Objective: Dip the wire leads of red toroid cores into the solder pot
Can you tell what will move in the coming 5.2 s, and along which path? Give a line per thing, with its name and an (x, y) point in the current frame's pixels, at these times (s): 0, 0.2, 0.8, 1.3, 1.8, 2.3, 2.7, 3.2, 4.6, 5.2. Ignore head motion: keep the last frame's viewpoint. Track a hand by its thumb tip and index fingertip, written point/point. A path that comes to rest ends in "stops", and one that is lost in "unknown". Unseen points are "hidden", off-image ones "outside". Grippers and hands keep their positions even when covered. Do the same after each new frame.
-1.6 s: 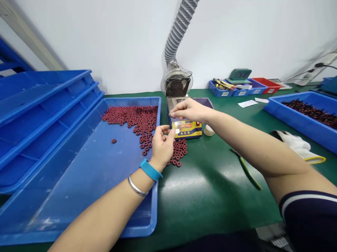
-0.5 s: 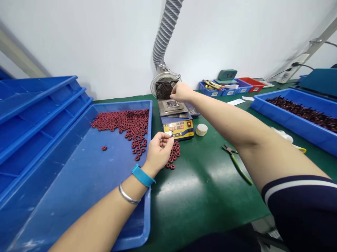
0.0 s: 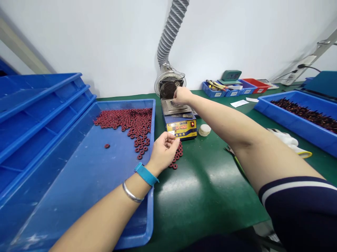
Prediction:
red toroid core: (173, 100) (174, 96) (179, 137) (155, 142) (135, 146) (118, 150) stops
red toroid core: hidden hidden hidden (182, 145) (181, 144) (184, 148) (187, 146) (188, 147) (176, 97) (174, 100)
left hand: (181, 139)/(176, 141) (180, 140)/(177, 140) (188, 141)/(182, 142) (125, 147)/(119, 148) (158, 136)/(152, 133) (196, 156)/(182, 158) (197, 149)/(184, 156) (190, 150)/(178, 147) (192, 163)/(183, 164) (191, 164)/(183, 163)
right hand: (174, 101)/(174, 98) (173, 96)/(175, 96) (182, 144)/(183, 141) (185, 149)/(183, 146) (182, 147)/(183, 146) (186, 155)/(184, 147) (188, 152)/(187, 145) (192, 150)/(188, 145) (178, 96)/(178, 95) (175, 99)/(176, 95)

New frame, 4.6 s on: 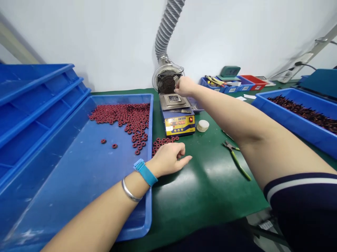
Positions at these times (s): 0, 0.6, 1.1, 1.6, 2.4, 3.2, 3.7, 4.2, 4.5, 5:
red toroid core: (175, 92) (173, 95) (179, 111) (173, 134) hidden (125, 153) stops
red toroid core: hidden hidden hidden hidden (186, 152) (196, 149) (187, 94) (173, 91) (173, 93) (175, 86)
left hand: (190, 158)/(181, 158) (189, 158)/(181, 158) (190, 143)/(181, 141) (175, 139)/(169, 139) (186, 163)/(172, 148) (173, 126)/(167, 143) (185, 135)/(176, 146) (187, 144)/(179, 150) stops
right hand: (177, 91)/(177, 90) (173, 93)/(174, 90) (178, 112)/(182, 110) (189, 148)/(188, 140) (184, 156)/(183, 150) (189, 155)/(190, 149) (184, 96)/(187, 96) (172, 90)/(175, 83) (172, 92)/(173, 86) (173, 86)/(180, 87)

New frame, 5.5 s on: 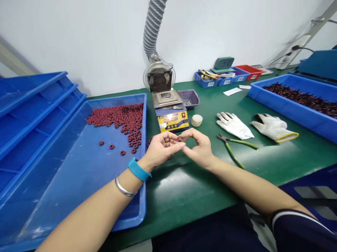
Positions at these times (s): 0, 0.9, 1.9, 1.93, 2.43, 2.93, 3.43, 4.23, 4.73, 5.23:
red toroid core: (180, 139) (129, 155) stops
red toroid core: hidden (175, 141) (187, 130) (188, 126) (169, 86) (166, 92) (166, 88) (188, 142) (190, 121) (163, 95)
left hand: (187, 144)/(178, 140) (135, 150)/(129, 146) (166, 126)/(159, 142) (169, 130)/(162, 144) (179, 146)/(170, 150) (179, 148)/(171, 150) (179, 148)/(171, 150) (194, 151)/(182, 143) (191, 149)/(181, 142) (189, 150)/(180, 144)
right hand: (178, 142)/(182, 140) (173, 144)/(173, 143) (180, 135)/(182, 132) (180, 130)/(182, 127) (171, 86)/(172, 85) (166, 90)/(166, 86) (169, 88)/(168, 85) (186, 147)/(185, 143) (186, 125)/(188, 121) (166, 95)/(167, 97)

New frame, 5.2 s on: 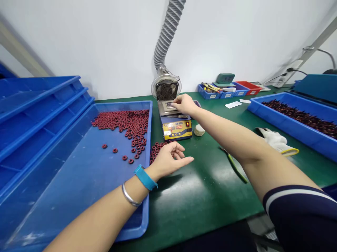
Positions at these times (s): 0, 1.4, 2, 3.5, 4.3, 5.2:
red toroid core: (171, 104) (183, 147) hidden (126, 152) stops
red toroid core: hidden hidden hidden (188, 154) (188, 149) (190, 145)
left hand: (194, 159)/(184, 153) (191, 148)/(182, 148) (122, 169)/(122, 167) (190, 150)/(181, 160) (186, 145)/(181, 147) (177, 137)/(175, 136)
right hand: (173, 105)/(174, 106) (186, 153)/(187, 150) (175, 170)/(175, 163) (187, 158)/(188, 157) (187, 154)/(187, 150) (188, 151)/(190, 145)

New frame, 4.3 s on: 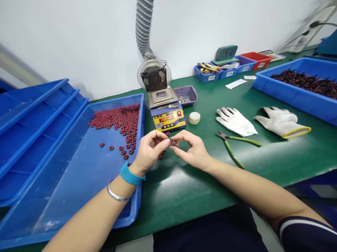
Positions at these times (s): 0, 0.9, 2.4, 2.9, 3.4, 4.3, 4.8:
red toroid core: (173, 142) (174, 137) (164, 84) (161, 86) (159, 88) (174, 143) (136, 154)
left hand: (169, 139)/(166, 140) (159, 131)/(159, 130) (165, 137)/(157, 154) (164, 147)/(165, 152) (168, 152)/(164, 157) (183, 146)/(175, 144) (113, 149)/(110, 149)
right hand: (172, 147)/(172, 142) (173, 144)/(175, 137) (164, 84)/(168, 85) unknown

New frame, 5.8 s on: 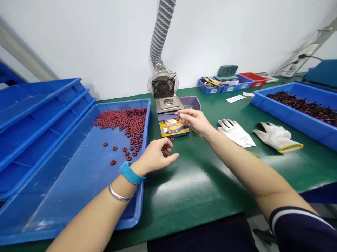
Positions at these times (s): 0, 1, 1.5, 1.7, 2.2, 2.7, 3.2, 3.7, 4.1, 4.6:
red toroid core: (177, 113) (169, 98) (166, 100) (168, 124) (156, 144) (108, 162) stops
red toroid core: hidden hidden hidden hidden hidden (173, 138) (177, 133) (171, 136) (171, 138) (177, 120)
left hand: (177, 155)/(172, 151) (175, 163)/(173, 154) (176, 153)/(172, 145) (178, 145)/(171, 140) (157, 144)/(153, 141) (114, 158)/(105, 159) (165, 144)/(163, 138) (172, 145)/(170, 138) (169, 141)/(168, 144) (165, 135)/(163, 137)
right hand: (177, 116)/(179, 113) (171, 98)/(171, 98) (166, 98)/(168, 99) (168, 123)/(173, 120) (177, 142)/(178, 138) (171, 142)/(172, 140) (175, 133)/(179, 133) (173, 142)/(173, 136) (171, 145)/(171, 139) (177, 124)/(177, 121)

